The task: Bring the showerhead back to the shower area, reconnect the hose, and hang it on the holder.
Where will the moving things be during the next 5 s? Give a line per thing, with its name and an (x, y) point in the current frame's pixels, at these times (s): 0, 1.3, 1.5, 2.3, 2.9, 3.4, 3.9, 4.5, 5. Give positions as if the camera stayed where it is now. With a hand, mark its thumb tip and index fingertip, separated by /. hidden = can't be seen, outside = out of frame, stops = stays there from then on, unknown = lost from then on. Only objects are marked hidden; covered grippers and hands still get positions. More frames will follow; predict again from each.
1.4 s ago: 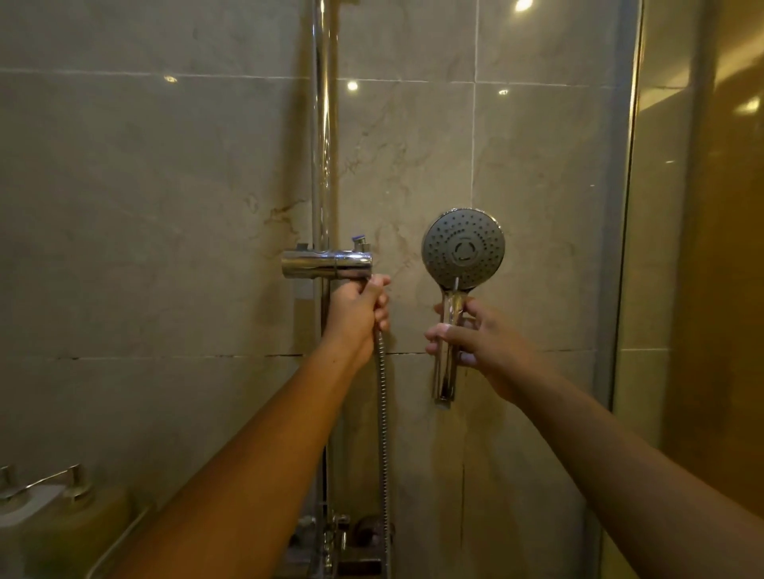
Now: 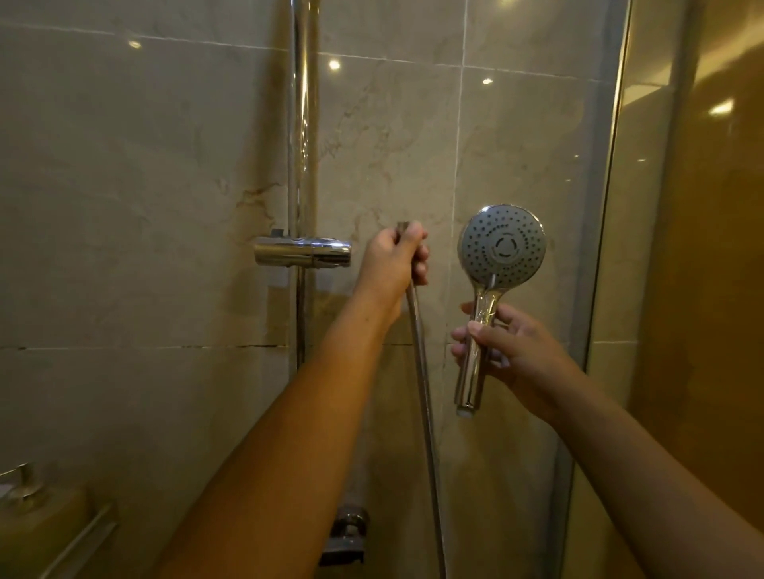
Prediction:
chrome handheld showerhead: (491, 290) (353, 351) (351, 364) (363, 392) (374, 398) (372, 398) (357, 389) (370, 391) (346, 400)
flexible metal shower hose: (426, 406) outside outside outside outside outside outside outside outside
left hand: (420, 228)/(429, 237) (356, 518)/(376, 527) (358, 536)/(374, 553) (369, 561)/outside (374, 571)/outside (374, 569)/outside (363, 557)/(372, 568) (376, 557)/outside (348, 557)/(358, 573)
right hand: (468, 327)/(463, 310) (334, 406)/(328, 383) (335, 419)/(327, 392) (371, 427)/(343, 424) (360, 417)/(333, 420) (341, 436)/(364, 443) (362, 446)/(335, 423) (322, 449)/(333, 419) (345, 465)/(333, 427)

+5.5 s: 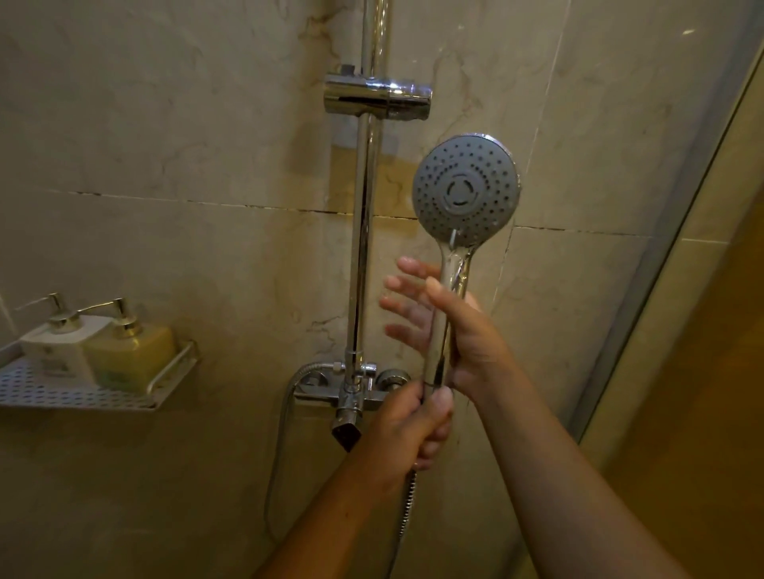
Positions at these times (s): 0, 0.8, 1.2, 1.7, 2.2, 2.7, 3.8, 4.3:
chrome handheld showerhead: (457, 248) (480, 251) (489, 253) (448, 269) (463, 265) (501, 258) (586, 309) (503, 361)
flexible metal shower hose: (405, 519) (408, 516) (430, 532) (404, 534) (415, 537) (449, 552) (464, 535) (357, 574)
left hand: (453, 391)/(452, 409) (461, 394)/(460, 413) (479, 407)/(476, 426) (443, 395)/(442, 416) (454, 396)/(461, 419) (487, 409)/(496, 436) (493, 398)/(544, 445) (439, 475)/(451, 531)
right hand: (414, 285)/(394, 269) (451, 321)/(442, 282) (461, 277)/(394, 265) (440, 304)/(410, 291) (440, 316)/(438, 297) (494, 255)/(444, 278) (578, 294)/(535, 314) (531, 348)/(474, 360)

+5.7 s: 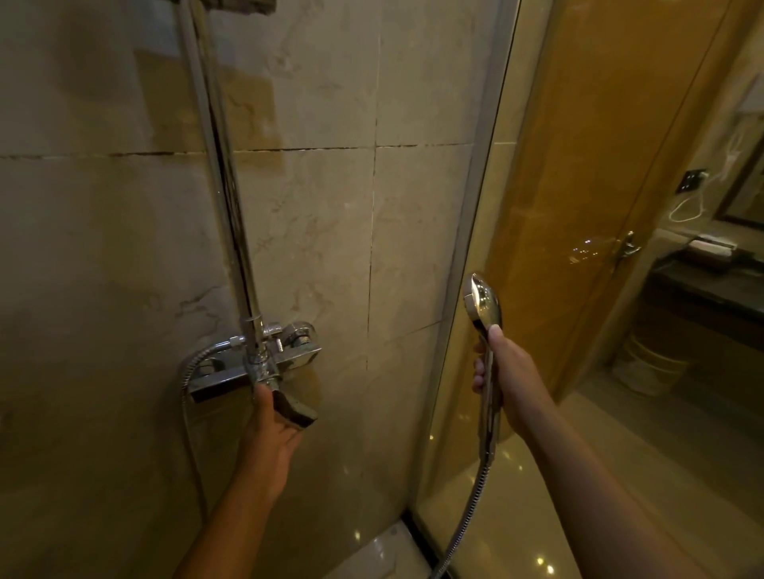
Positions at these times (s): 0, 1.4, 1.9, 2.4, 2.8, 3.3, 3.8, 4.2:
chrome handheld showerhead: (489, 334) (481, 315) (481, 318) (492, 298) stops
flexible metal shower hose: (460, 531) (393, 567) (370, 515) (356, 539) (354, 561) (356, 510) (353, 542) (352, 540)
left hand: (263, 388)/(281, 394) (250, 377)/(278, 391) (251, 378)/(290, 393) (251, 382)/(295, 395) (250, 381)/(296, 397) (255, 382)/(292, 395) stops
right hand: (488, 328)/(468, 349) (479, 312)/(466, 327) (482, 298)/(462, 319) (497, 280)/(470, 303) (494, 280)/(466, 298) stops

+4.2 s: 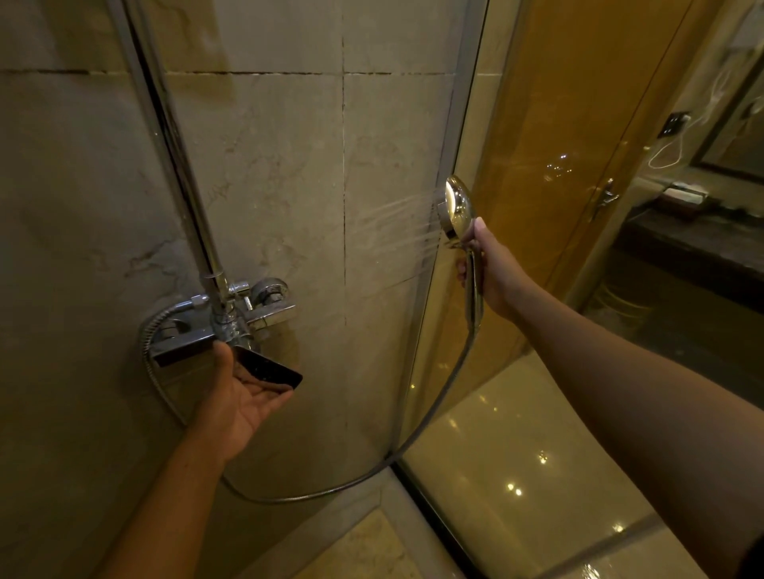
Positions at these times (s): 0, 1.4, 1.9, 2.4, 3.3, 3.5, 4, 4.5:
chrome handheld showerhead: (469, 242) hidden hidden hidden (385, 355) (370, 341) (262, 364) (312, 325)
flexible metal shower hose: (334, 489) hidden hidden hidden outside outside outside outside

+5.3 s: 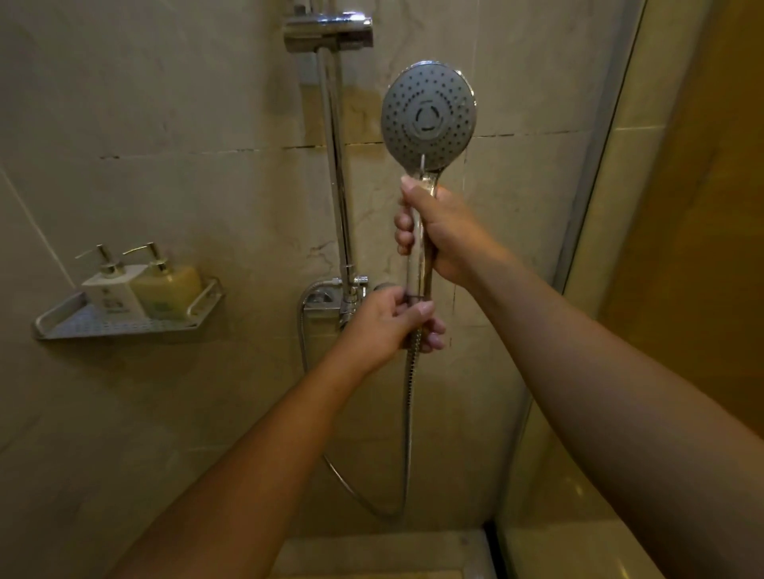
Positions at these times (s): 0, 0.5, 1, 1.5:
chrome handheld showerhead: (425, 175) (409, 33) outside outside
flexible metal shower hose: (395, 513) (395, 273) (382, 176) (374, 193)
left hand: (426, 307)/(433, 308) (409, 168)/(422, 165) (389, 110)/(395, 105) (376, 137)/(381, 138)
right hand: (399, 182)/(399, 202) (387, 131)/(394, 127) outside outside

